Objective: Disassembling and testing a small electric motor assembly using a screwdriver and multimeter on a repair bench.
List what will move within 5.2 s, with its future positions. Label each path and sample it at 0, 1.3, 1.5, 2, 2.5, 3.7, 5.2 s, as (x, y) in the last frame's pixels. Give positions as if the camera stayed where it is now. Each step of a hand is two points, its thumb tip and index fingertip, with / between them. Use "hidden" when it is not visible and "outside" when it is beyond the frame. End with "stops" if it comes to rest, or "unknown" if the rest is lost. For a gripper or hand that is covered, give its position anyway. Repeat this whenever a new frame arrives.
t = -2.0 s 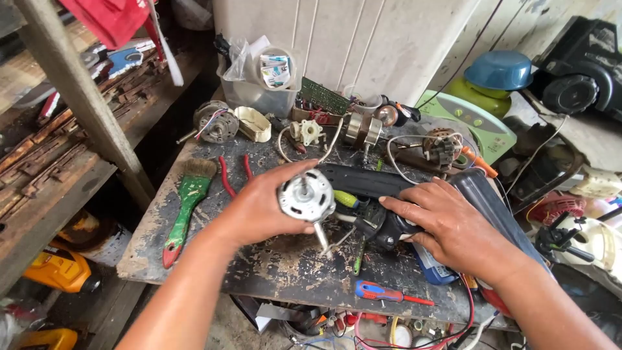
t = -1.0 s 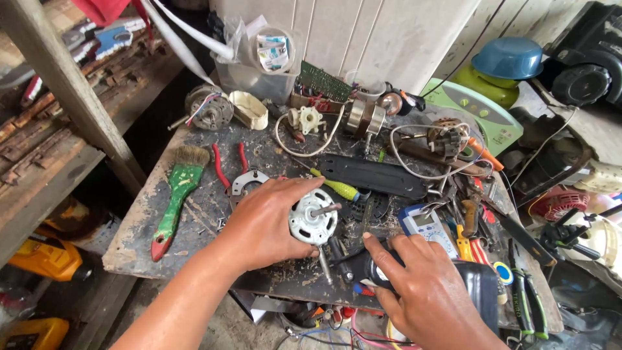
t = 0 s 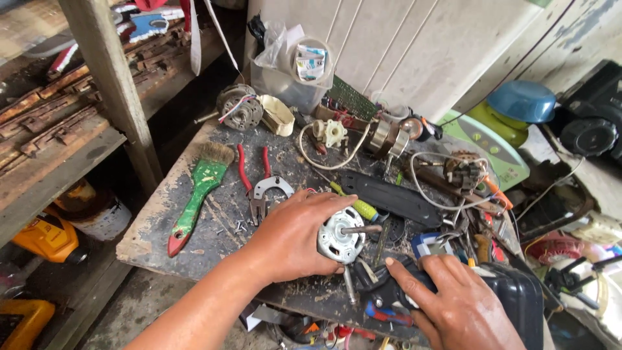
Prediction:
silver electric fan motor: (340, 235) (326, 273) (332, 292) (328, 295) (335, 301) (351, 308) (341, 326)
black plastic fan base with neck bracket: (476, 297) outside outside outside outside outside outside
left hand: (343, 274)/(356, 195) (327, 326)/(346, 215) (332, 346)/(360, 234) (327, 347)/(356, 241) (338, 339)/(359, 250) outside/(370, 253) outside/(373, 276)
right hand: (412, 313)/(390, 261) outside/(374, 336) outside/(376, 344) outside/(381, 331) outside/(374, 333) (374, 349)/(366, 333) outside/(367, 341)

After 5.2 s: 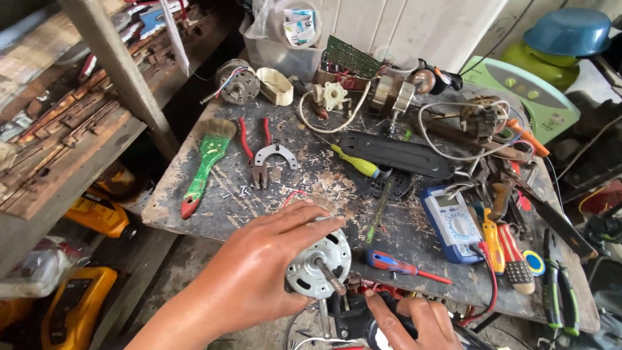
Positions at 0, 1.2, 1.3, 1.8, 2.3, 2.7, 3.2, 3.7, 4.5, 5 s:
silver electric fan motor: (318, 262) (305, 267) (305, 263) (327, 255) (327, 257) (313, 259) (305, 259) (304, 252) (313, 258) (303, 238)
black plastic fan base with neck bracket: (413, 331) (426, 346) (417, 342) (409, 342) (380, 324) (365, 319) (371, 328) (407, 327) (332, 302) (405, 315)
left hand: (306, 303)/(344, 215) (291, 304)/(328, 219) (291, 299)/(327, 216) (316, 290)/(344, 214) (316, 291)/(345, 217) (298, 296)/(336, 221) (291, 289)/(334, 220) (300, 287)/(329, 212) (297, 294)/(340, 219) (289, 272)/(323, 200)
right hand: outside/(367, 287) outside/(345, 291) (345, 349)/(343, 290) outside/(360, 300) (351, 342)/(353, 281) (335, 344)/(328, 286) (321, 342)/(319, 285) (332, 339)/(324, 295) (328, 315)/(329, 292) (322, 319)/(315, 304)

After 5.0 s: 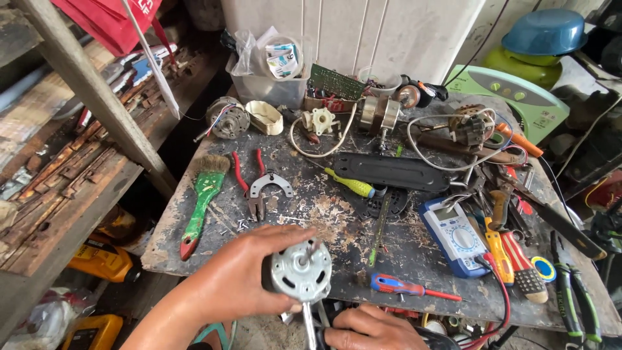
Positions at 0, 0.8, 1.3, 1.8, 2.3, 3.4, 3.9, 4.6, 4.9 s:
silver electric fan motor: (299, 269) (297, 263) (297, 259) (302, 272) (310, 280) (317, 301) stops
black plastic fan base with neck bracket: (413, 340) (403, 349) outside outside outside outside outside outside outside
left hand: (288, 307)/(315, 229) (296, 298)/(314, 223) (297, 294)/(308, 219) (295, 310)/(322, 235) (302, 322)/(329, 241) (307, 343)/(333, 264) (309, 346)/(333, 267) (312, 338)/(335, 266) (314, 340)/(335, 267)
right hand: outside/(320, 337) outside outside outside/(321, 341) outside/(347, 332) outside/(338, 331) outside/(340, 337) stops

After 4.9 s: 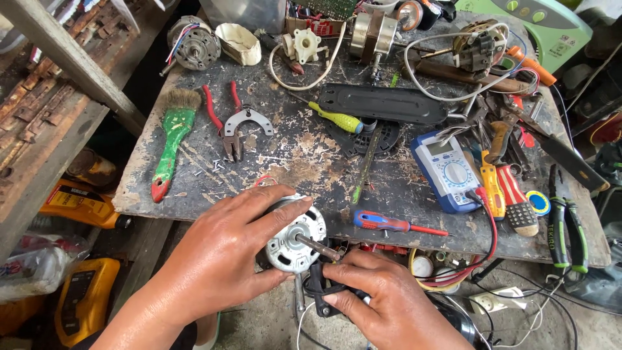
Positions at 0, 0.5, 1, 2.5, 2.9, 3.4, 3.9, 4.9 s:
silver electric fan motor: (294, 237) (293, 236) (292, 237) (279, 240) (281, 240) (276, 236) (273, 235) (257, 236)
black plastic fan base with neck bracket: (398, 311) (399, 310) (399, 309) (393, 308) (389, 309) (391, 307) (390, 304) (381, 304)
left hand: (290, 274)/(310, 201) (285, 272)/(309, 202) (286, 280)/(307, 202) (271, 279)/(294, 205) (271, 279)/(295, 203) (272, 270)/(293, 196) (267, 273)/(288, 198) (247, 276)/(270, 200)
right hand: (324, 296)/(317, 275) (323, 294)/(317, 277) (322, 298)/(320, 273) (312, 297)/(307, 273) (311, 298)/(308, 274) (311, 293)/(307, 269) (310, 292)/(307, 267) (295, 291)/(294, 266)

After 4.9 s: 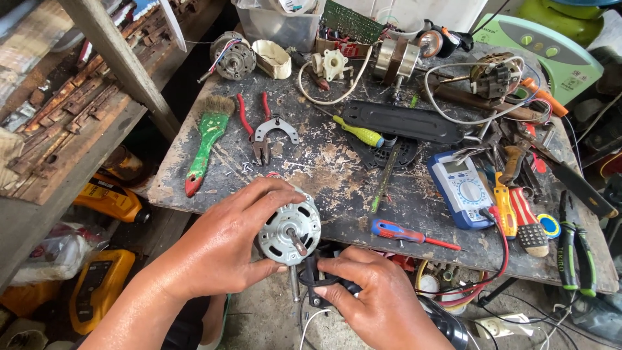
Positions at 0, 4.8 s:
silver electric fan motor: (289, 231) (379, 189)
black plastic fan base with neck bracket: (398, 306) (310, 212)
left hand: (277, 268)/(304, 199) (311, 169)/(325, 164)
right hand: (317, 288)/(316, 265) (412, 193)/(411, 188)

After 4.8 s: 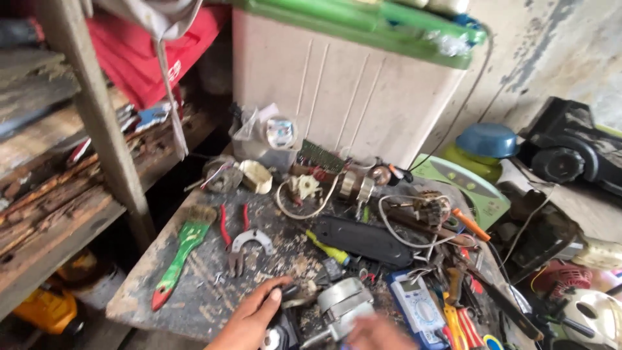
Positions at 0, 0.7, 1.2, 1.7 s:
black plastic fan base with neck bracket: (277, 329) outside outside outside
green hacksaw blade: hidden hidden (407, 301) (405, 321)
left hand: (281, 284)/(293, 276) (292, 300)/(299, 301) (298, 305)/(303, 312) (274, 287)/(290, 290)
right hand: (372, 308)/(371, 302) (370, 283)/(366, 271) (416, 341)/(416, 321) outside

